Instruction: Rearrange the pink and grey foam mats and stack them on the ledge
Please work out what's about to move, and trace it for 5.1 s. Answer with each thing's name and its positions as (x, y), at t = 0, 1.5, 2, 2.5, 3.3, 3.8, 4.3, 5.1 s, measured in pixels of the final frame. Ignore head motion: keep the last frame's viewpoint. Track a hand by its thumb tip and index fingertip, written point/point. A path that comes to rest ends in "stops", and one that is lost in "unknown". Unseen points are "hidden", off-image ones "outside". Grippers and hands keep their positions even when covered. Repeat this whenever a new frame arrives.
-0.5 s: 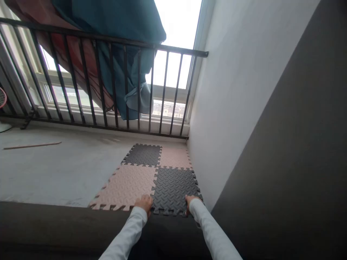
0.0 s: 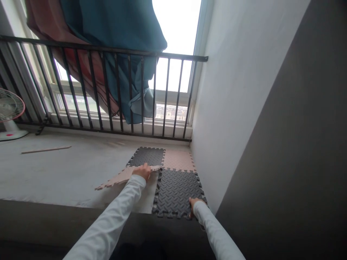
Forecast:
pink foam mat: (126, 176) (99, 177) (130, 131) (143, 160) (147, 156) (142, 143) (120, 134) (95, 204)
grey foam mat: (147, 157) (147, 157) (147, 157) (147, 157) (151, 155) (143, 144) (118, 147) (131, 193)
left hand: (147, 173)/(148, 172) (77, 170)/(77, 168) (118, 132)/(115, 134) (158, 169)/(157, 171) (160, 164)/(159, 163) (153, 139)/(150, 140) (106, 131)/(100, 133) (98, 243)/(99, 241)
right hand: (192, 222)/(189, 199) (193, 221)/(189, 198) (192, 222)/(189, 198) (192, 203)/(190, 203) (191, 208)/(189, 202) (191, 208)/(189, 202) (194, 223)/(189, 199) (193, 219)/(189, 197)

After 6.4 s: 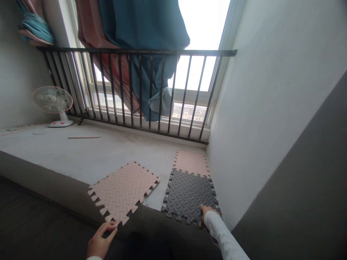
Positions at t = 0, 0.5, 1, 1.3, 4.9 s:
pink foam mat: (124, 190) (124, 191) (124, 189) (124, 189) (105, 178)
pink foam mat: (191, 162) (191, 162) (191, 162) (191, 162) (198, 145)
left hand: (116, 226)/(114, 229) (117, 226)/(117, 222) (117, 220)/(119, 214) (117, 219)/(121, 209) (192, 127)/(188, 126)
right hand: (202, 230)/(201, 204) (203, 230)/(201, 204) (202, 230)/(200, 207) (203, 230)/(200, 207) (195, 215)/(200, 207)

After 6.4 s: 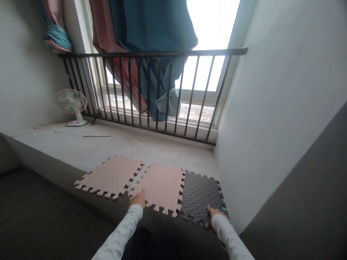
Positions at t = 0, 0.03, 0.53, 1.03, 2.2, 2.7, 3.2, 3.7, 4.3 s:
pink foam mat: (159, 187) (159, 187) (135, 161) (108, 173) (111, 175) stops
left hand: (141, 198)/(144, 190) (141, 197)/(145, 190) (119, 170)/(123, 166) (84, 184)/(85, 179) (86, 184)/(87, 182) (91, 187)/(88, 185) unknown

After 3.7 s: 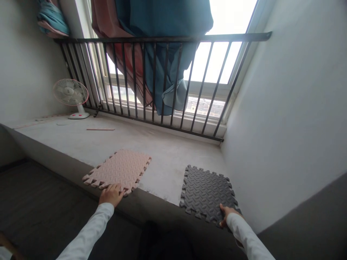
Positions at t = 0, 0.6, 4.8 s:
pink foam mat: (119, 170) (119, 170) (116, 187)
grey foam mat: (208, 193) (208, 193) (127, 164)
left hand: (122, 189)/(120, 188) (119, 190)/(117, 190) (96, 170)/(94, 172)

